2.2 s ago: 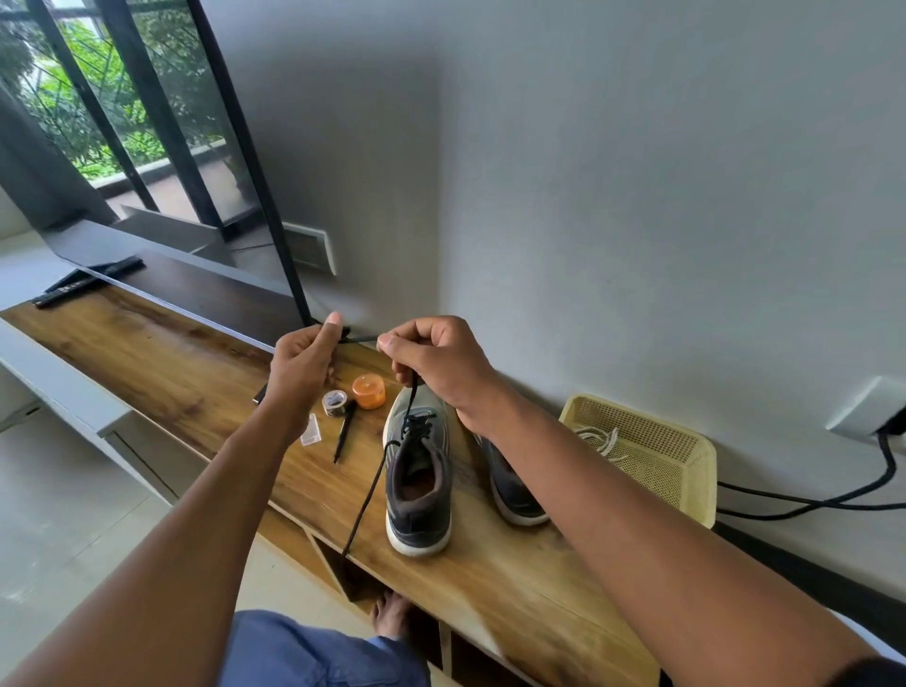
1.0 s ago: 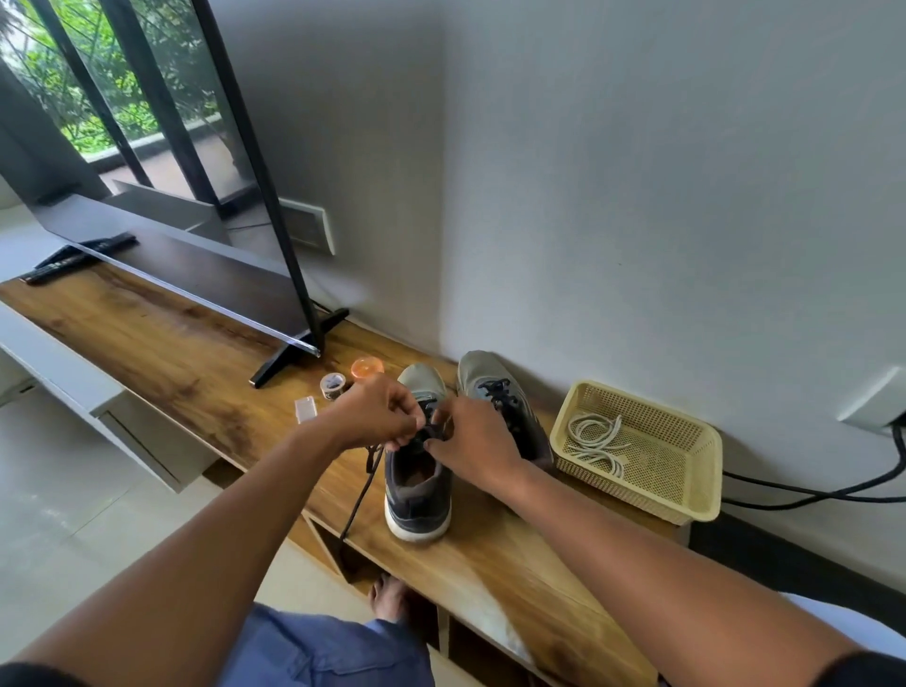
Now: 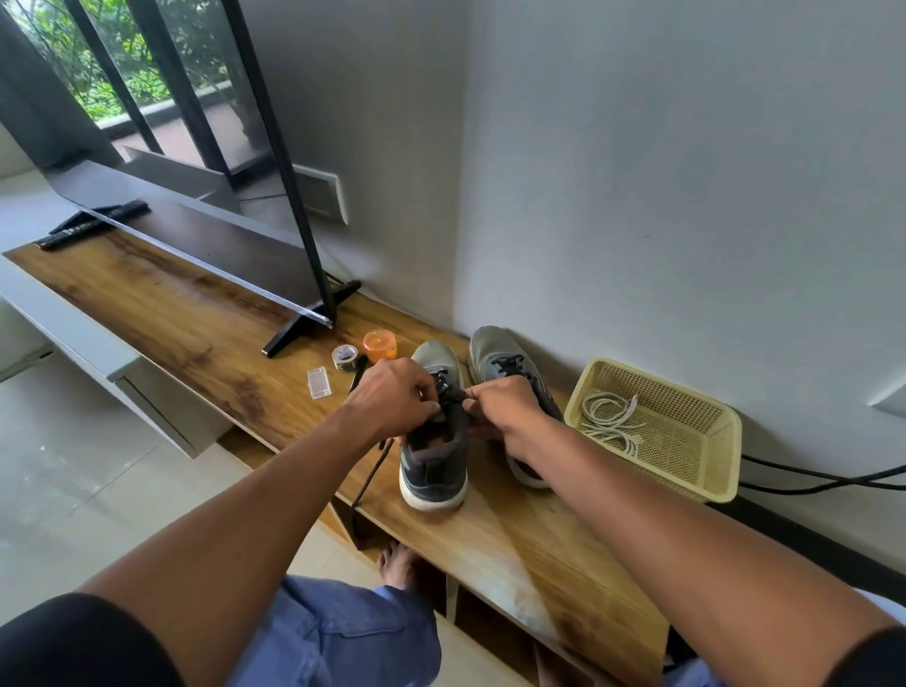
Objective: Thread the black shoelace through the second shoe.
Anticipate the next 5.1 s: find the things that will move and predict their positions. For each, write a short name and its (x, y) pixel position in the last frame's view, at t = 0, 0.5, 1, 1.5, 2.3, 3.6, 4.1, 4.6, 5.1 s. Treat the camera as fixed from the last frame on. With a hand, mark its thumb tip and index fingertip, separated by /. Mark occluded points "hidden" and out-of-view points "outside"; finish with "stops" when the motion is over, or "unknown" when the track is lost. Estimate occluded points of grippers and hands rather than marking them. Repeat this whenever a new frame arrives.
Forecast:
right hand: (471, 407)/(457, 397) (463, 405)/(456, 393) (466, 407)/(457, 395) (461, 404)/(460, 399) (460, 392)/(460, 398) (452, 395)/(450, 392) stops

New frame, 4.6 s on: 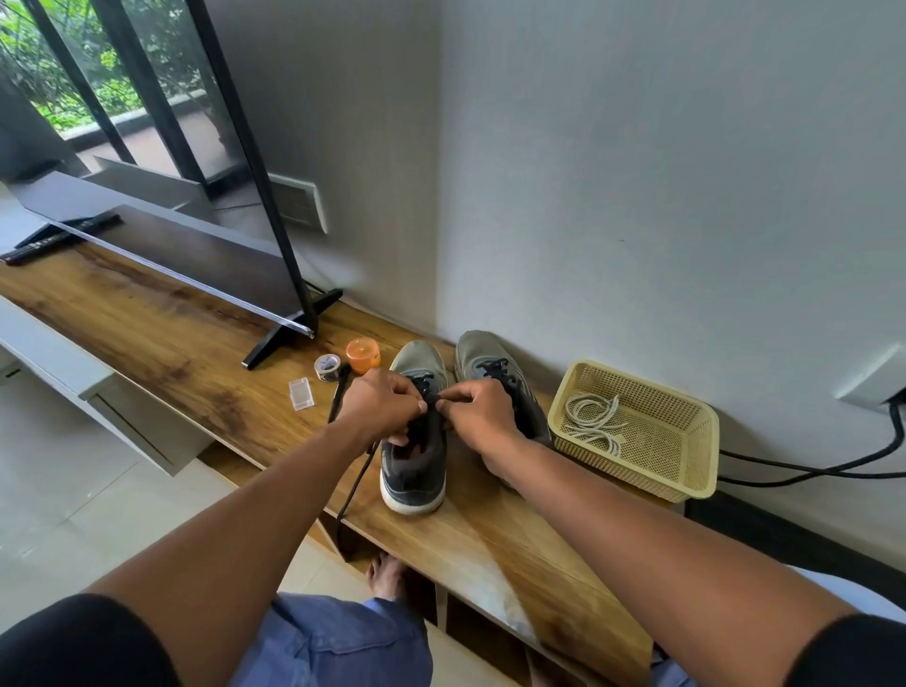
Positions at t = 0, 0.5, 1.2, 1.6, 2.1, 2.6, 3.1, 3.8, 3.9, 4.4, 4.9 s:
black shoelace: (426, 394) (425, 393) (419, 406) (420, 403) (422, 401) (418, 398) (421, 391) (432, 378) (434, 374) (431, 395) (429, 370)
left hand: (418, 402)/(421, 408) (410, 401)/(420, 409) (416, 401)/(419, 407) (415, 405)/(419, 409) (416, 396)/(417, 407) (415, 402)/(414, 411) (418, 402)/(415, 405) (435, 404)/(427, 382) (430, 407)/(426, 385) (441, 418)/(424, 388) (428, 417)/(414, 376)
right hand: (437, 403)/(436, 397) (433, 403)/(429, 393) (426, 425)/(423, 410) (426, 416)/(437, 402) (436, 424)/(428, 411) (433, 420)/(423, 399) (430, 392)/(428, 393) (465, 325)/(455, 331) (486, 287)/(475, 289) (456, 389)/(465, 398) (461, 315)/(461, 333)

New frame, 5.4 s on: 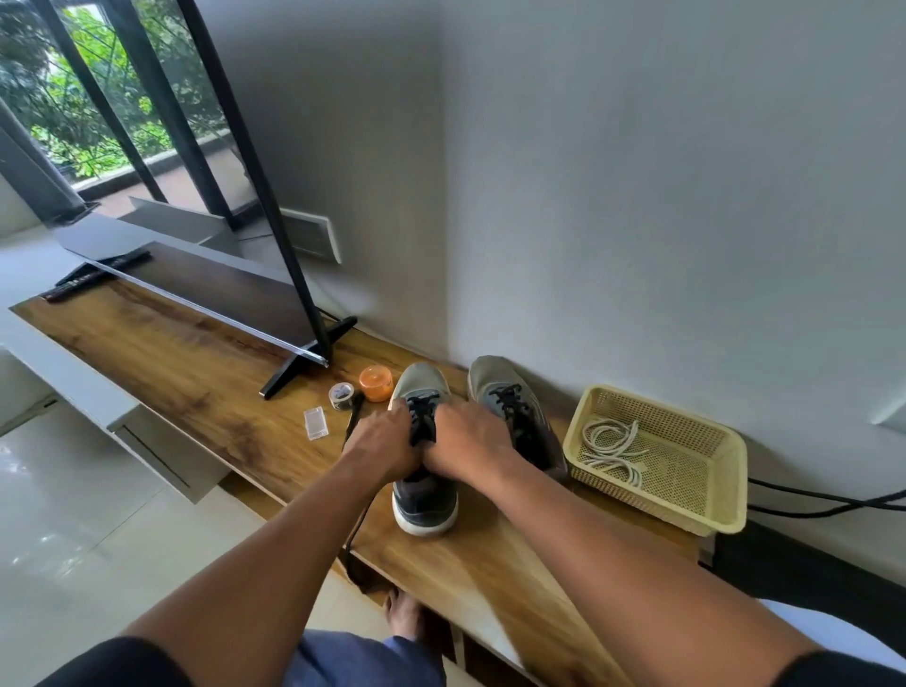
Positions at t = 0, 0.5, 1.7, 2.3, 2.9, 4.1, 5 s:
black shoelace: (422, 414) (420, 408) (407, 421) (415, 407) (442, 406) stops
left hand: (420, 443)/(402, 416) (397, 427)/(393, 431) (407, 447)/(413, 390) (409, 321)/(377, 358) (461, 226)/(447, 233) (427, 233)/(426, 179) (431, 270)/(400, 221)
right hand: (425, 445)/(440, 431) (443, 414)/(447, 423) (417, 402)/(426, 405) (465, 336)/(445, 331) (469, 237)/(455, 236) (443, 238)/(437, 226) (450, 258)/(443, 264)

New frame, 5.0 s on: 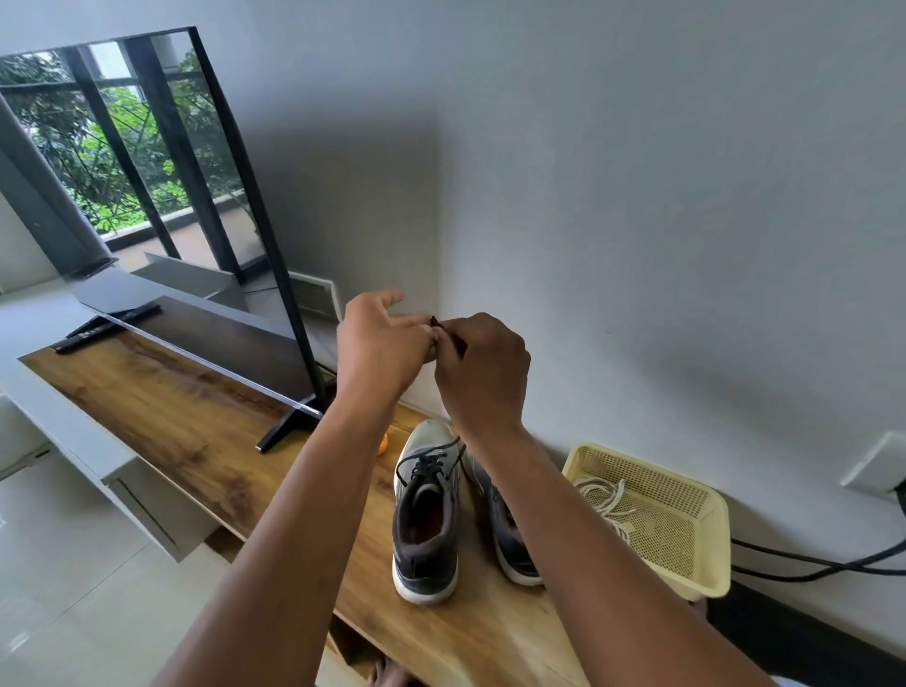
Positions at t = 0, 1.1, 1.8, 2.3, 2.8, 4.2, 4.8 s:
black shoelace: (428, 460) (428, 457) (434, 413) (412, 431) (425, 422) (431, 486) (424, 480)
left hand: (424, 338)/(398, 293) (423, 313)/(420, 310) (458, 498)/(451, 477) (454, 495)/(439, 488) (450, 495)/(445, 469) (405, 498)/(421, 493) (398, 503)/(389, 505)
right hand: (442, 327)/(436, 332) (427, 325)/(424, 322) (437, 296)/(425, 302) (364, 299)/(359, 297) (421, 286)/(410, 286) (420, 468)/(425, 463) (467, 488)/(457, 469)

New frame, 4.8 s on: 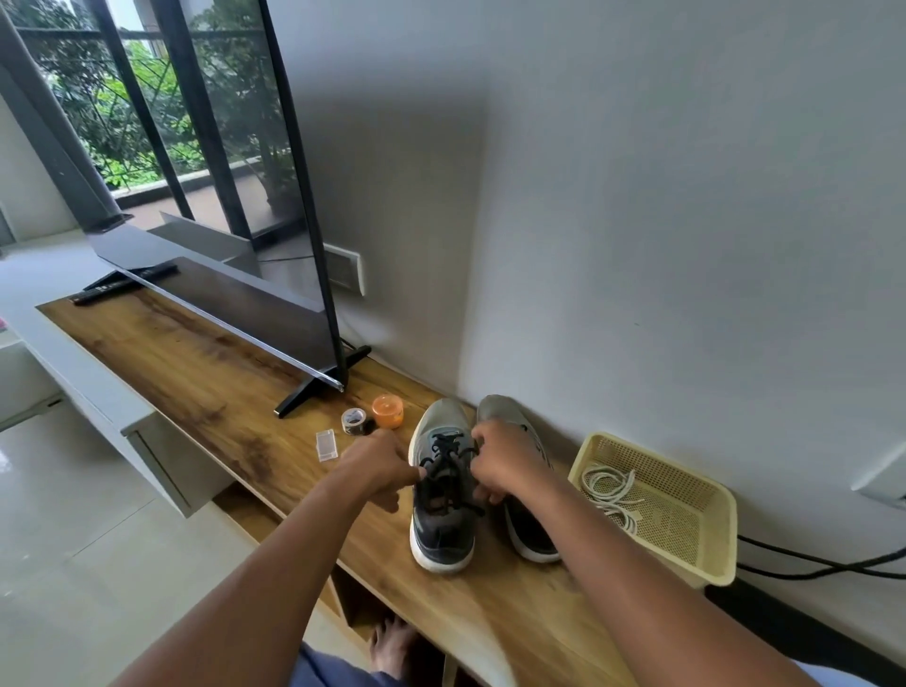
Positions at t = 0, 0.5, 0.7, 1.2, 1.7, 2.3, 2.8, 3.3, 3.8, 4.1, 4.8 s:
left hand: (419, 473)/(410, 475) (419, 477)/(417, 487) (410, 483)/(412, 488) (423, 491)/(416, 500) (422, 471)/(416, 468) (417, 479)/(415, 487) (411, 460)/(414, 454) (437, 462)/(428, 454) (417, 461)/(414, 453) (418, 464)/(419, 444) (441, 477)/(449, 444)
right hand: (487, 464)/(476, 446) (460, 464)/(467, 468) (441, 474)/(434, 476) (449, 477)/(455, 478) (427, 491)/(460, 489) (444, 465)/(443, 473) (456, 461)/(459, 441) (465, 466)/(457, 477) (478, 472)/(472, 475) (465, 464)/(468, 458) (454, 466)/(451, 462)

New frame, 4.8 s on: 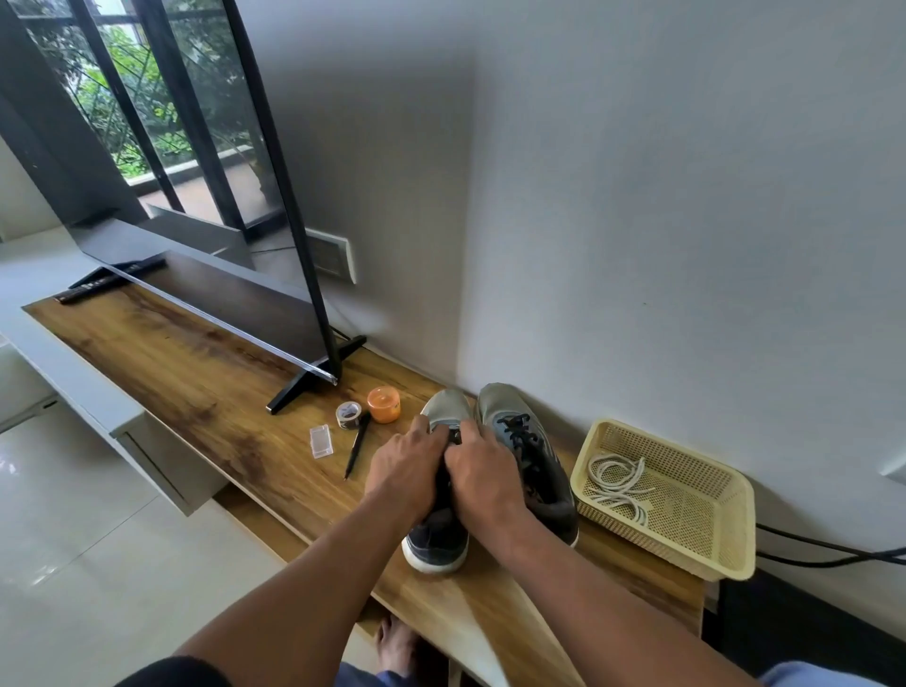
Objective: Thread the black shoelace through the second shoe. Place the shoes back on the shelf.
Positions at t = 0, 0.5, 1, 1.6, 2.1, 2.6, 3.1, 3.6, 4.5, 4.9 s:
grey sneaker with white sole: (440, 486) (446, 492) (446, 490) (453, 496) (450, 487) (463, 538) (534, 537) outside outside outside
grey sneaker with white sole: (529, 459) (529, 459) (529, 459) (529, 459) (534, 485) (553, 550) (707, 596) outside outside outside
black shoelace: (452, 439) (449, 443) (446, 446) (459, 446) (450, 454) (465, 507) (531, 483) outside outside outside
left hand: (439, 473)/(447, 438) (451, 453)/(444, 433) (425, 474)/(421, 471) (453, 468)/(441, 454) (475, 547)/(470, 528) (496, 583)/(509, 601) (580, 650)/(573, 664) outside outside outside
right hand: (453, 461)/(449, 457) (454, 450)/(450, 433) (471, 468)/(477, 475) (470, 448)/(475, 429) (546, 543)/(538, 515) (546, 593)/(529, 582) (668, 652)/(636, 628) outside outside outside

